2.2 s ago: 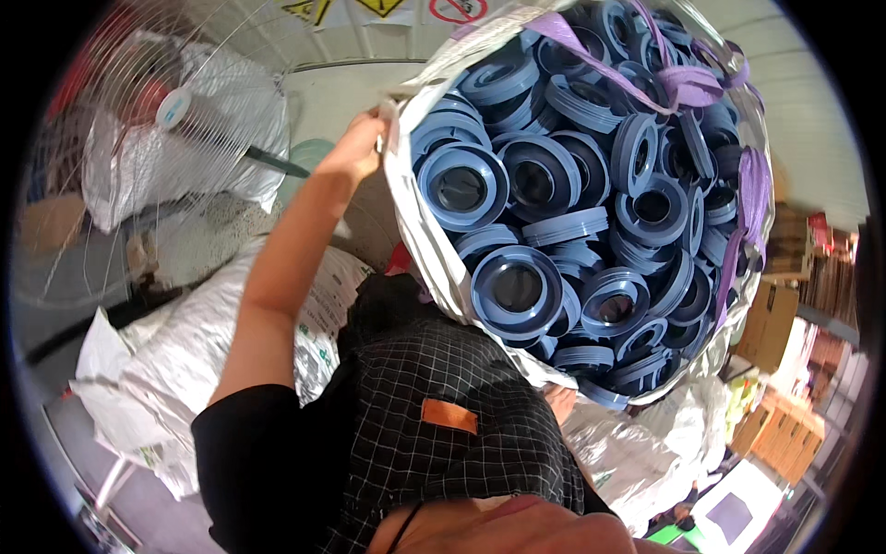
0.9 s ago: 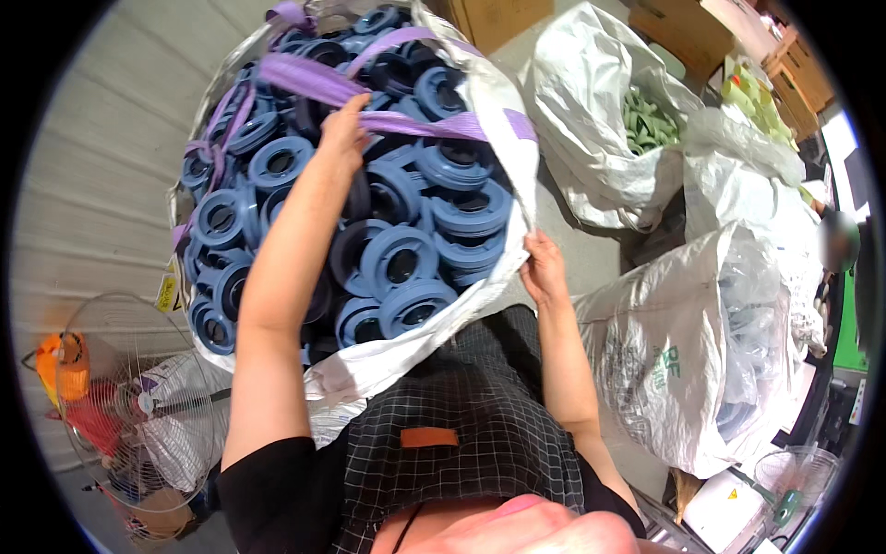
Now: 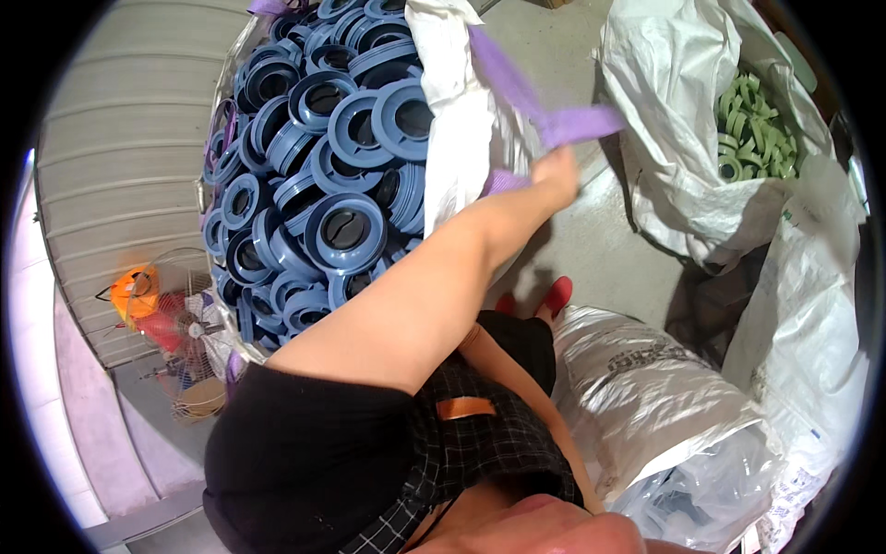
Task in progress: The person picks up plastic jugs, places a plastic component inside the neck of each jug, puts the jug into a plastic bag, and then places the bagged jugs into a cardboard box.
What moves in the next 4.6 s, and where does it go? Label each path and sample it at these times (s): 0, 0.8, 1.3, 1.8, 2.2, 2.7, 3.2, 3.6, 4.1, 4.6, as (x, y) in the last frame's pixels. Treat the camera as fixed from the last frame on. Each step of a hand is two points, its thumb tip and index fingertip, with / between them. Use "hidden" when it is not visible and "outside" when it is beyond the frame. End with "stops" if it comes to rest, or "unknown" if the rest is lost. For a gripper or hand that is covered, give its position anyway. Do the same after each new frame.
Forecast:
large white sack of blue plastic rings: (353, 173) (353, 168) (366, 166) (354, 167) (340, 202) (305, 227) (320, 209) (319, 232) (288, 272) (280, 286)
left hand: (585, 166)/(578, 150) (461, 225)/(434, 206) (475, 243)/(469, 245) (323, 327)/(307, 361) (396, 465)/(407, 462) (307, 418)/(310, 434) (307, 352)/(313, 354) (337, 336)/(340, 323) (295, 335)/(285, 341) (295, 333)/(296, 319)
right hand: (433, 296)/(412, 288) (469, 90)/(449, 79) (496, 82)/(488, 57) (554, 90)/(534, 74) (572, 81)/(535, 66) (582, 71)/(538, 57) (584, 76)/(542, 66) (434, 5)/(433, 3) (333, 345)/(310, 317) (332, 339)/(324, 337)

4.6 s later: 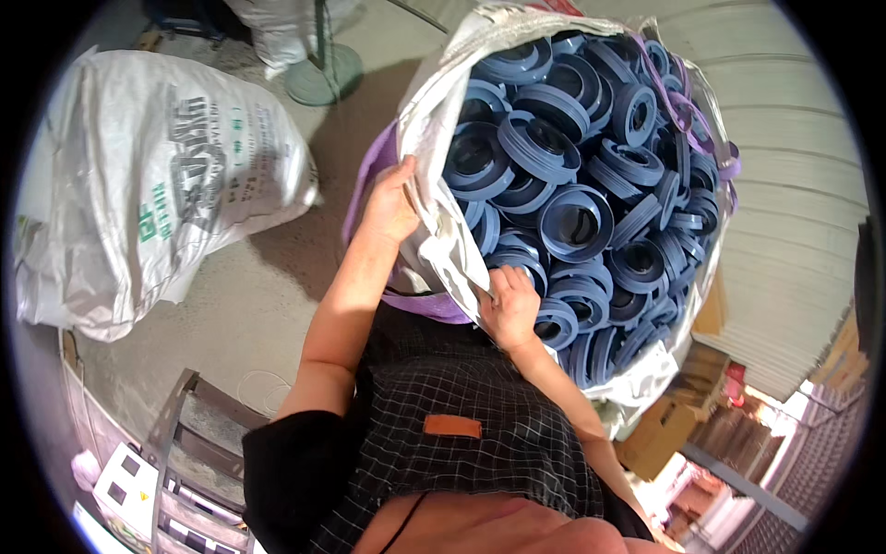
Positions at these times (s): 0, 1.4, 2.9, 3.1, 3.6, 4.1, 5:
large white sack of blue plastic rings: (561, 208) (535, 203) (561, 179) (570, 180) (566, 158) (541, 166) (582, 188)
left hand: (405, 155)/(429, 150) (385, 143)/(395, 129) (626, 355)/(630, 349) (689, 314)/(696, 302) (709, 182)/(708, 167) (657, 209)/(654, 203) (701, 215)/(703, 213)
right hand: (482, 286)/(489, 280) (598, 359)/(609, 358) (679, 258)/(672, 251) (674, 260)/(669, 253) (660, 273)/(656, 266) (686, 263)/(679, 263) (693, 138)/(691, 136)

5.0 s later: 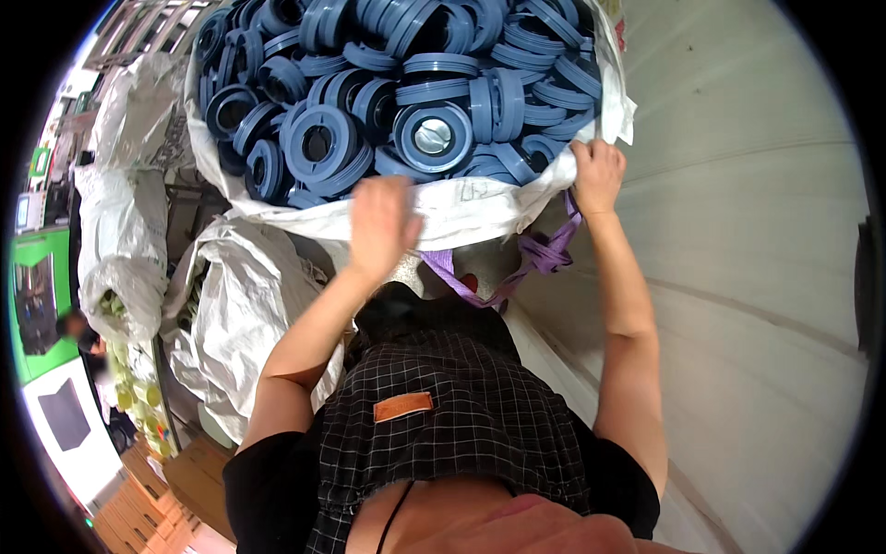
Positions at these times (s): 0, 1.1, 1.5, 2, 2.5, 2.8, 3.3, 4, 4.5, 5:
large white sack of blue plastic rings: (408, 118) (363, 80) stops
white sack of green plastic rings: (242, 325) (242, 325) (247, 345) (287, 324) (322, 320) (349, 325) (344, 323) (249, 334) (243, 315) (245, 295)
left hand: (418, 229)/(411, 202) (324, 372)/(313, 363) (266, 412)/(261, 411) (331, 425)/(335, 423) (312, 381)/(306, 381) (354, 372)/(337, 364) (354, 357)/(348, 353) (222, 347)/(224, 343) (234, 310)/(236, 306) (215, 270)/(206, 266)
right hand: (576, 156)/(572, 145) (427, 288)/(427, 281) (214, 350)/(206, 345) (310, 327)/(314, 321) (308, 351)/(302, 339) (352, 346)/(341, 340) (354, 341)/(352, 341) (226, 327)/(226, 327) (230, 294)/(234, 296) (228, 209)/(231, 209)

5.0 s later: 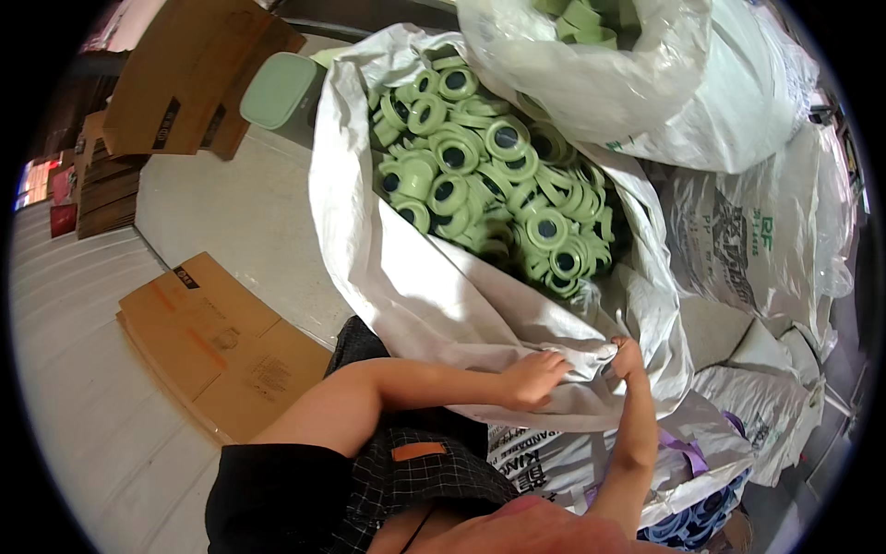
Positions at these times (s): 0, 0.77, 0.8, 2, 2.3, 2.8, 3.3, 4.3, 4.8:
white sack of green plastic rings: (491, 229) (442, 184) stops
pale green plastic jug: hidden hidden hidden (342, 61) (288, 43) (245, 6) outside outside outside
large open cardboard box: (194, 83) (194, 83) (194, 83) (194, 83) (194, 83) (194, 83) (194, 83) (194, 83) (185, 57)
left hand: (548, 393)/(565, 359) (225, 317)/(225, 308) (219, 308)/(219, 300) (215, 97)/(216, 88) (220, 91)/(220, 83) (248, 67)/(251, 65) (299, 73)/(304, 72) (193, 24)/(182, 8) (162, 59)/(162, 51)
right hand: (610, 350)/(608, 348) (341, 264)/(350, 258) (336, 264)/(344, 257) (358, 67)/(379, 68) (287, 56)/(290, 59) (261, 19)/(262, 24) outside outside outside

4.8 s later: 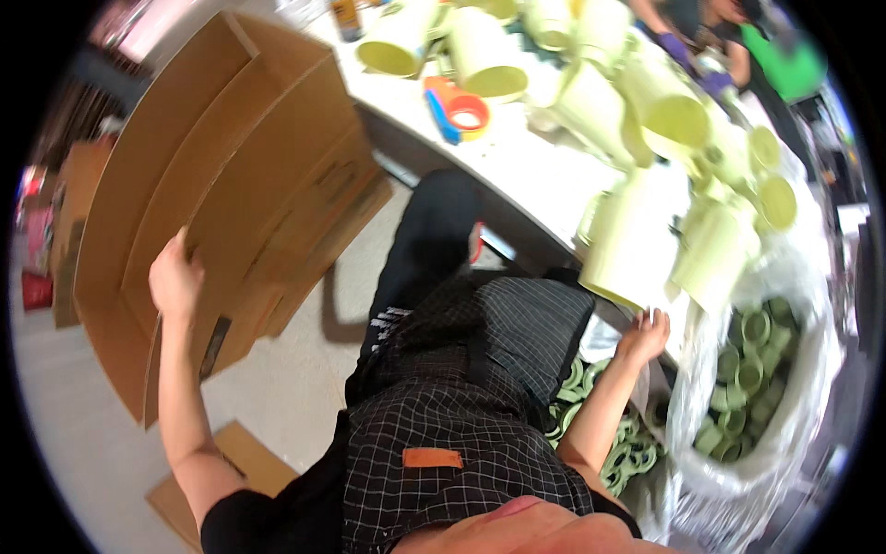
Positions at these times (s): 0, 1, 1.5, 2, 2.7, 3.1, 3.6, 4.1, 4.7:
pale green plastic jug: (637, 238) (624, 213) (630, 274) (526, 349) (605, 262) (628, 307) (620, 275) (578, 330) (573, 349)
large open cardboard box: (221, 208) (205, 222) (245, 202) (254, 292) stops
green cup-shaped jug cap: hidden hidden hidden hidden hidden (686, 393) (678, 400) (646, 373) hidden
clear plastic bag of green caps: (748, 374) (748, 374) (748, 374) (748, 374) (743, 367) (734, 391) stops
left hand: (191, 254)/(187, 228) (291, 247)/(271, 230) (323, 206)/(299, 192) (449, 356)/(465, 348) (567, 212)/(564, 193) (599, 251)/(599, 236) (552, 224)/(558, 222) (518, 273)/(529, 274) (536, 381)/(523, 359)
right hand: (661, 309)/(664, 307) (596, 284)/(631, 266) (648, 303)/(670, 285) (558, 324)/(564, 301) (680, 372)/(678, 374) (653, 385)/(666, 386) (665, 395)/(689, 404) (632, 401)/(689, 366) (582, 388)/(606, 361)

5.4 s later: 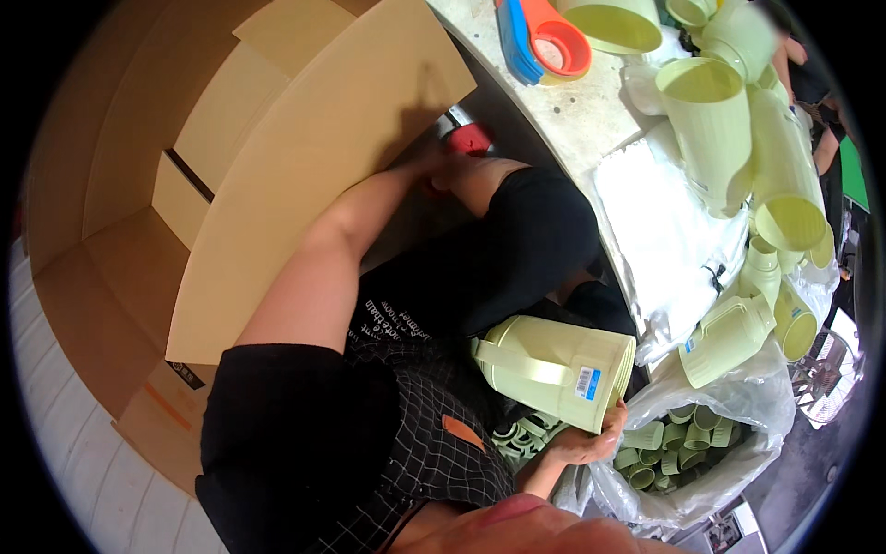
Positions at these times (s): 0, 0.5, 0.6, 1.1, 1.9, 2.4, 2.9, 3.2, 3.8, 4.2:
pale green plastic jug: (556, 371) (565, 363) (564, 366) (568, 365) (565, 366) (555, 368) (537, 380) (554, 389) (484, 289) (547, 327)
large open cardboard box: (208, 194) (208, 194) (208, 194) (208, 194) (208, 194) (208, 194) (165, 205) (220, 135) (311, 262) (311, 262)
green cup-shaped jug cap: hidden hidden hidden hidden hidden hidden hidden (484, 447) (481, 335) (474, 383)
green threaded plastic ring: hidden hidden hidden hidden hidden hidden hidden hidden (548, 399) (533, 374)
left hand: (454, 157)/(447, 156) (443, 148)/(433, 148) (443, 148)/(433, 148) (445, 155)/(434, 153) (457, 164)/(443, 156) (521, 151)/(501, 138) (297, 119)/(268, 95) (310, 138)/(290, 112) (492, 243)/(500, 222) (600, 309)/(598, 274)
right hand: (615, 431)/(593, 417) (633, 411)/(605, 406) (633, 413)/(604, 408) (631, 410)/(606, 409) (629, 412)/(605, 405) (620, 422)/(598, 411) (567, 430)/(573, 426) (636, 368)/(633, 353) (544, 377)/(562, 383) (530, 370)/(536, 371)

